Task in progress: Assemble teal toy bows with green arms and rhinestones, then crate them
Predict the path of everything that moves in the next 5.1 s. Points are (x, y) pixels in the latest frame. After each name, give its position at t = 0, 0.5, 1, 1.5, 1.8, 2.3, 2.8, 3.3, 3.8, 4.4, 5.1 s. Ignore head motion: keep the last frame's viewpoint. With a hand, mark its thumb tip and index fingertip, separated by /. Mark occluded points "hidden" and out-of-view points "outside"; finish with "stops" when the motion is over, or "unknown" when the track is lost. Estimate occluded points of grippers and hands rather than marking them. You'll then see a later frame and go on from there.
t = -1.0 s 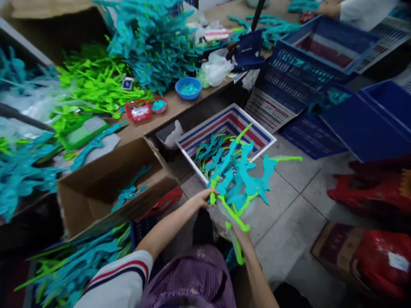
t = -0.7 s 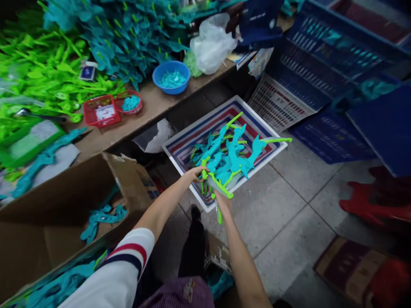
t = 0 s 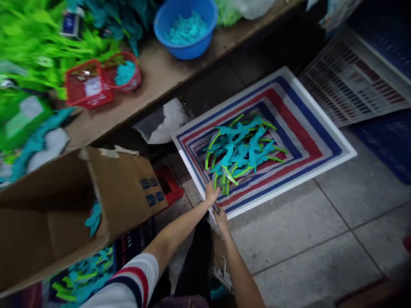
bunch of teal and green toy bows: hidden hidden outside (60, 266) (59, 264) (66, 260) (72, 253) (61, 261) (54, 264) outside outside
left hand: (223, 189)/(220, 185) outside outside (104, 244)/(107, 243) (99, 256)/(103, 254) (103, 254)/(108, 253) (113, 249)/(116, 246) (101, 259)/(105, 256) (91, 262)/(96, 259) outside outside
right hand: (213, 209)/(214, 205) (173, 299)/(177, 296) outside (102, 235)/(105, 228) (102, 255)/(104, 245) (107, 235)/(110, 225) (114, 241)/(121, 231) (99, 250)/(105, 244) (92, 254)/(99, 249) outside outside

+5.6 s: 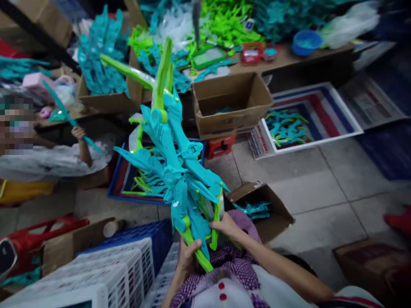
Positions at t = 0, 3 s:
bunch of teal and green toy bows: (179, 167) (274, 114)
left hand: (200, 241)/(198, 224) (161, 132)/(159, 131)
right hand: (210, 225)/(205, 219) (225, 169)/(226, 170)

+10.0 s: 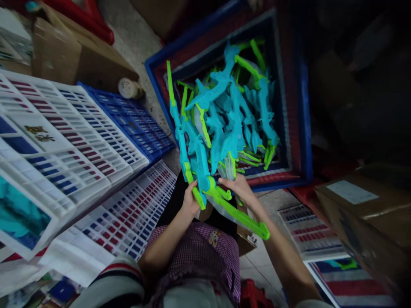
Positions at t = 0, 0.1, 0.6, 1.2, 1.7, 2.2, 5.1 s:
bunch of teal and green toy bows: (207, 141) (206, 140) (202, 159) (208, 187) (213, 233) (245, 296) (351, 271)
left hand: (200, 180)/(201, 178) (198, 182)/(199, 180) (189, 218)/(188, 212) outside/(177, 299) outside outside outside
right hand: (219, 177)/(223, 178) (221, 181)/(225, 183) (217, 281)/(215, 250) outside outside outside outside

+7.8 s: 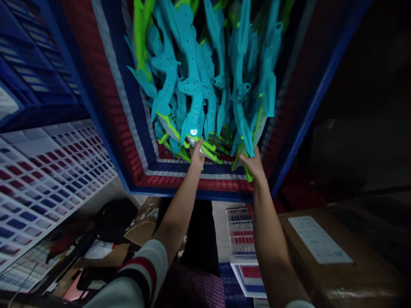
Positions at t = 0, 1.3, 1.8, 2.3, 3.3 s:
bunch of teal and green toy bows: (215, 86) (168, 174) outside outside outside
left hand: (202, 138)/(201, 138) (137, 284)/(134, 260) outside outside outside
right hand: (237, 154)/(245, 147) (197, 275)/(208, 253) unknown

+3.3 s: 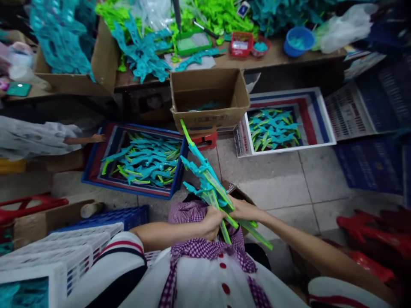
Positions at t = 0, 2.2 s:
bunch of teal and green toy bows: (209, 184) (285, 116)
left hand: (231, 216)/(227, 206) (259, 122)/(258, 121)
right hand: (226, 215)/(220, 201) (276, 130)/(273, 132)

